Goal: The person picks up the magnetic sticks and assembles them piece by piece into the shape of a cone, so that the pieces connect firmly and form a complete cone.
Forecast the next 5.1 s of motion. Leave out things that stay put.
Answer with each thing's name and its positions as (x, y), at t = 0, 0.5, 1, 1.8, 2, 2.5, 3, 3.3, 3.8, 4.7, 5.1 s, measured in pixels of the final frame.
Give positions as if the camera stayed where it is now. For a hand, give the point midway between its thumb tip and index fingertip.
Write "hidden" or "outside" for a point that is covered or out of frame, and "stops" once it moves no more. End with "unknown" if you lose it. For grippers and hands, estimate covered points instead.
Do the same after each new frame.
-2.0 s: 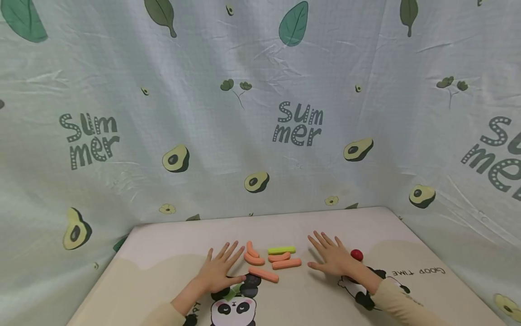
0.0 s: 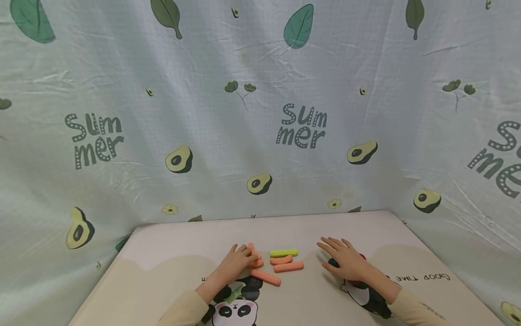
curved salmon magnetic stick: (258, 264) (253, 264) (252, 263) (253, 271) (253, 270) (257, 271) (260, 276) (264, 279) (267, 284) (273, 292) (270, 300)
red magnetic ball: hidden hidden hidden (348, 263) (347, 263) (344, 261) (334, 253) (319, 261) (307, 270) (284, 288) (282, 296)
left hand: (250, 261) (245, 263) (244, 263) (243, 275) (245, 274) (251, 274) (254, 278) (258, 281) (261, 288) (268, 294) (265, 301)
right hand: (317, 253) (322, 258) (328, 262) (341, 259) (341, 260) (337, 260) (328, 255) (313, 261) unknown

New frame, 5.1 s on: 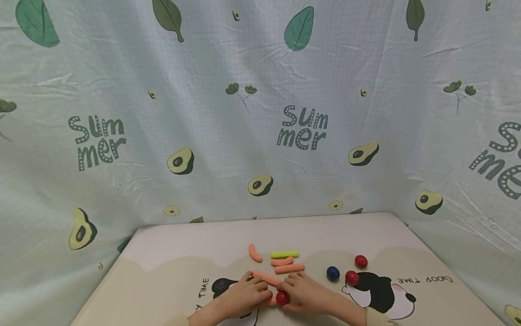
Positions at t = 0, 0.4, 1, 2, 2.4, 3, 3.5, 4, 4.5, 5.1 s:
red magnetic ball: (282, 298) (281, 301) (281, 303) (280, 307) (276, 309) stops
left hand: (266, 302) (265, 305) (269, 309) (278, 309) (275, 308) stops
right hand: (277, 299) (276, 302) (282, 296) (287, 263) (283, 262) (280, 261) (281, 261) (280, 261) (282, 262) (287, 267)

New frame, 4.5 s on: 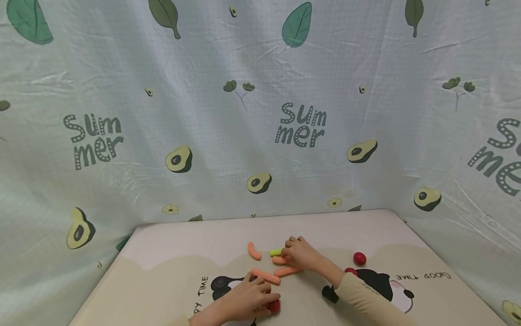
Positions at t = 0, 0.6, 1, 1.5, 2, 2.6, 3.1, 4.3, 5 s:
curved salmon magnetic stick: (280, 261) (286, 266) (287, 274) (290, 296) (287, 306) (281, 313) (284, 313) (280, 317) (280, 317)
left hand: (273, 306) (271, 305) (270, 307) (269, 307) (270, 308) (270, 313) (270, 316) (264, 319) (269, 321)
right hand: (281, 260) (286, 265) (288, 274) (288, 296) (285, 304) (283, 309) (294, 298) (343, 269) (342, 278)

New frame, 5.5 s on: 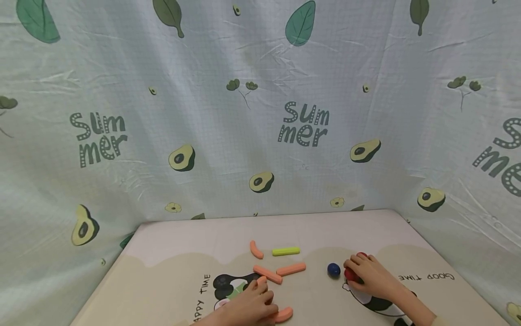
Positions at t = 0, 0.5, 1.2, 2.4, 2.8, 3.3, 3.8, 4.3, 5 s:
curved salmon magnetic stick: (282, 315) (283, 314) (283, 310) (283, 313) (280, 315) (273, 316) (271, 316) (266, 318) (264, 317)
red magnetic ball: (350, 273) (339, 271) (310, 284) (294, 299) (292, 303) (286, 305) (285, 306) (281, 310) (277, 310)
left hand: (271, 319) (271, 319) (272, 315) (272, 315) (272, 316) (265, 316) (263, 319) (262, 318) (259, 316)
right hand: (343, 275) (330, 274) (304, 286) (288, 300) (286, 303) (287, 297) (286, 275) (275, 260) (258, 251)

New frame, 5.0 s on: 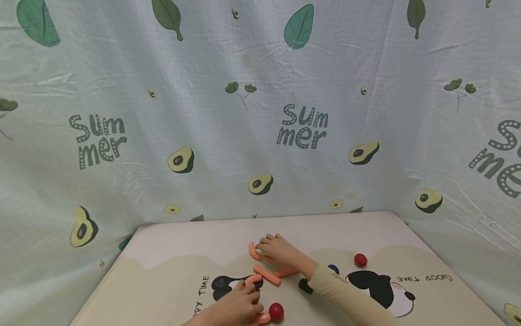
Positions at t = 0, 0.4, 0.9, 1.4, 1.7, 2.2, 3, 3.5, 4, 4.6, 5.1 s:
curved salmon magnetic stick: (253, 279) (253, 279) (251, 277) (252, 277) (252, 277) (252, 277) (249, 277) (241, 276) stops
curved salmon magnetic stick: (253, 252) (253, 252) (257, 253) (257, 252) (257, 254) (260, 255) (266, 267) (271, 281) (266, 299) (258, 309) (261, 307)
red magnetic ball: (276, 312) (276, 312) (272, 312) (270, 313) (270, 314) (270, 315) (267, 314) (254, 316) (242, 312) (241, 314) hidden
left hand: (258, 318) (259, 319) (254, 317) (262, 315) (261, 315) (262, 316) (265, 316) (254, 316) (244, 313) (243, 314) (251, 315)
right hand: (257, 253) (248, 254) (256, 255) (259, 254) (264, 257) (263, 252) (272, 268) (274, 278) (269, 293) (259, 300) (260, 300)

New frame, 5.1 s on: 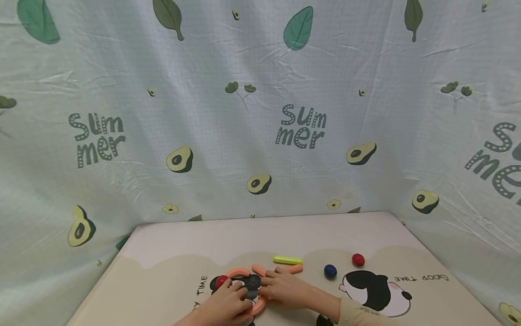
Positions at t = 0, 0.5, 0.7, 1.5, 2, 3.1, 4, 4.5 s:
curved salmon magnetic stick: hidden (218, 291) (217, 291) (214, 288) (212, 287) (210, 287) (210, 284) (210, 283)
curved salmon magnetic stick: (259, 306) (259, 304) (258, 303) (252, 307) (247, 309) (241, 314) stops
red magnetic ball: (222, 282) (222, 282) (222, 279) (221, 277) (221, 274) stops
red magnetic ball: (358, 260) (358, 260) (358, 260) (358, 260) hidden (357, 259) (352, 254) (329, 258)
left hand: (249, 315) (251, 311) (249, 313) (243, 314) (241, 311) stops
right hand: (258, 299) (260, 295) (265, 294) (308, 262) (340, 252) (354, 260) (346, 256) (321, 260)

